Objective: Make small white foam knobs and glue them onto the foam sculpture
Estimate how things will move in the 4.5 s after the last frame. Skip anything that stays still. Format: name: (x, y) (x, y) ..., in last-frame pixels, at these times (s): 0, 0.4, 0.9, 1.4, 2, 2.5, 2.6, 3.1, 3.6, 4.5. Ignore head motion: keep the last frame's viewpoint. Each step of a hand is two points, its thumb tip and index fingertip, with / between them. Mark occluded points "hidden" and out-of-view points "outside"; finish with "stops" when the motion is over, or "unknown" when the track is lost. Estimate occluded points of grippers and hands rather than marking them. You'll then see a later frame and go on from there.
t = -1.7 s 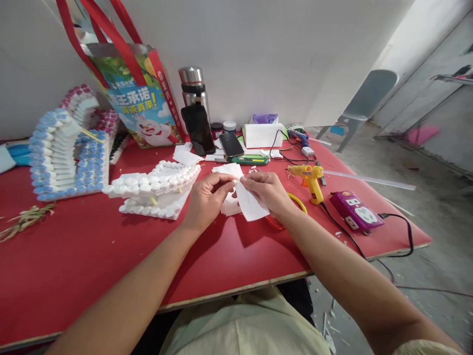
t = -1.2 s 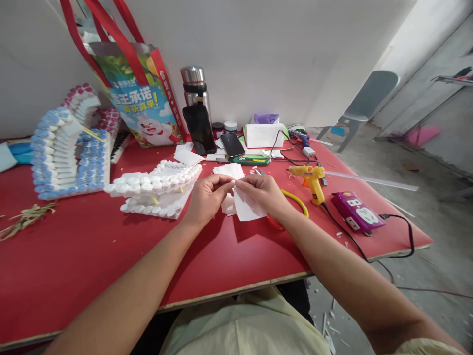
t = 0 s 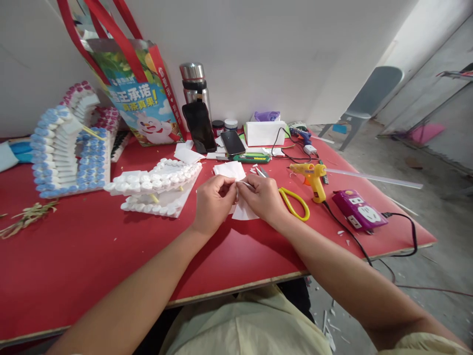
small white foam piece: (242, 202) (248, 200) (248, 201) (247, 200) (249, 198) (251, 196) (250, 196) (238, 185) (236, 189) (238, 185)
right hand: (239, 185)/(243, 195) (242, 182)/(242, 189) (239, 184)/(245, 193) (238, 187)/(246, 189) (245, 166)/(235, 180) (240, 180)/(234, 186) (238, 184)/(233, 185) (242, 188)/(244, 192) stops

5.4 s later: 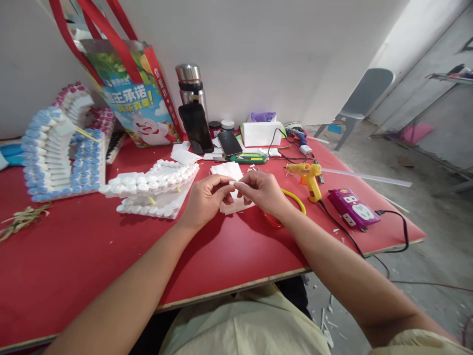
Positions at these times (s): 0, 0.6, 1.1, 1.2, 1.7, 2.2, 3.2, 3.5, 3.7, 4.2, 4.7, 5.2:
small white foam piece: (234, 184) (243, 191) (235, 184) (236, 183) (233, 186) (233, 186) (241, 185) (233, 182) (233, 182) (235, 184) (234, 185) (237, 182)
right hand: (234, 185)/(241, 193) (242, 169)/(233, 184) (235, 184)/(238, 193) (236, 185)/(237, 193) (235, 190)/(234, 198) (236, 188)/(235, 196) (240, 173)/(236, 185) (236, 183)/(234, 188) (233, 184)/(237, 189) (234, 187)/(236, 190) (237, 182)/(238, 184) (238, 183)/(239, 190)

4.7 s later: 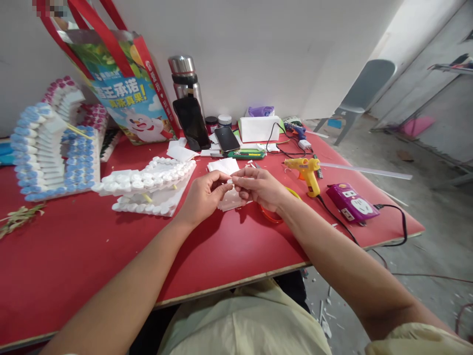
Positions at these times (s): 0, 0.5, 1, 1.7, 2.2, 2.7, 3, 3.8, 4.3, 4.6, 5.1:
right hand: (233, 179)/(234, 180) (235, 180)/(236, 187) (231, 183)/(233, 190) (237, 169)/(231, 176) (231, 180)/(233, 180) (233, 185)/(234, 186) (232, 186)/(234, 190) (231, 180)/(237, 183) (232, 184)/(234, 189) stops

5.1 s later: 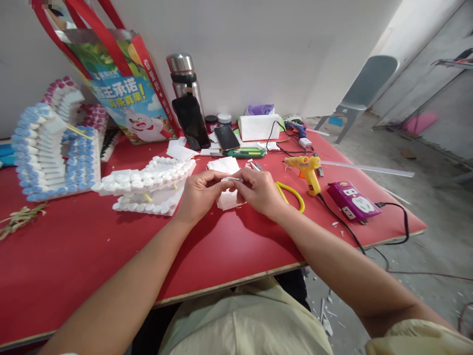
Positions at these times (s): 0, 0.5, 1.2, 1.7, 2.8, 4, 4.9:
small white foam piece: (229, 179) (229, 180) (229, 178) (231, 180) (229, 180) (229, 189) (228, 186)
left hand: (232, 182)/(232, 178) (235, 182)/(232, 183) (229, 179)/(229, 182) (232, 181)/(233, 187) (232, 183)/(235, 181) (230, 190)/(229, 195) (228, 186)/(228, 189)
right hand: (232, 182)/(233, 188) (235, 184)/(233, 191) (237, 164)/(235, 176) (233, 179)/(231, 182) (230, 182)/(237, 187) (236, 189)/(233, 189) (234, 187)/(234, 187)

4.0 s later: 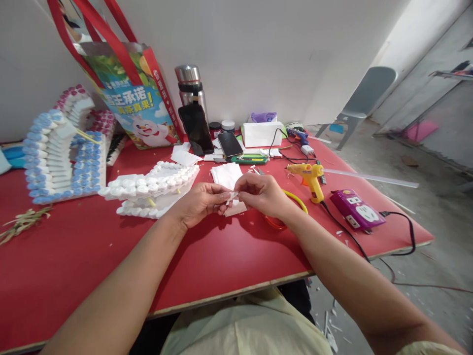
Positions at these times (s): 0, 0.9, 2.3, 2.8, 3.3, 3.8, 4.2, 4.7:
small white foam piece: (234, 195) (233, 192) (231, 187) (234, 191) (234, 183) stops
left hand: (235, 196)/(233, 201) (233, 193)/(233, 195) (232, 188)/(232, 191) (234, 192)/(233, 196) (231, 186)/(232, 189) (237, 183)/(236, 183) (235, 182)/(237, 179) (235, 184)/(235, 182)
right hand: (241, 195)/(237, 195) (238, 193)/(238, 193) (236, 195)/(234, 185) (242, 192)/(235, 192) (234, 187)/(235, 180) (235, 183)/(237, 187) (238, 180)/(242, 187) (236, 184)/(240, 192)

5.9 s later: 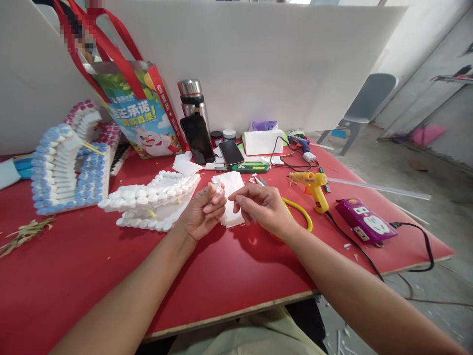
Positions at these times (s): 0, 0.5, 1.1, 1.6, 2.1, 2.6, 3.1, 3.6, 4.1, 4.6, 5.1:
small white foam piece: (218, 187) (221, 193) (230, 193) (223, 188) (221, 186) (218, 188) (218, 189) stops
yellow hot glue gun: (313, 184) (313, 184) (313, 184) (313, 184) (310, 183) (280, 179) (263, 192) stops
left hand: (218, 183)/(220, 193) (218, 190)/(225, 196) (234, 198)/(233, 191) (227, 188)/(227, 189) (222, 189)/(222, 192) (219, 189)/(220, 193) (221, 188)/(222, 193) stops
right hand: (236, 197)/(235, 205) (235, 195)/(236, 198) (233, 195)/(238, 203) (272, 209)/(292, 224) (298, 192)/(310, 198) (267, 186)/(270, 198) (253, 199)/(262, 210) (251, 202)/(259, 210) (252, 202)/(253, 207) stops

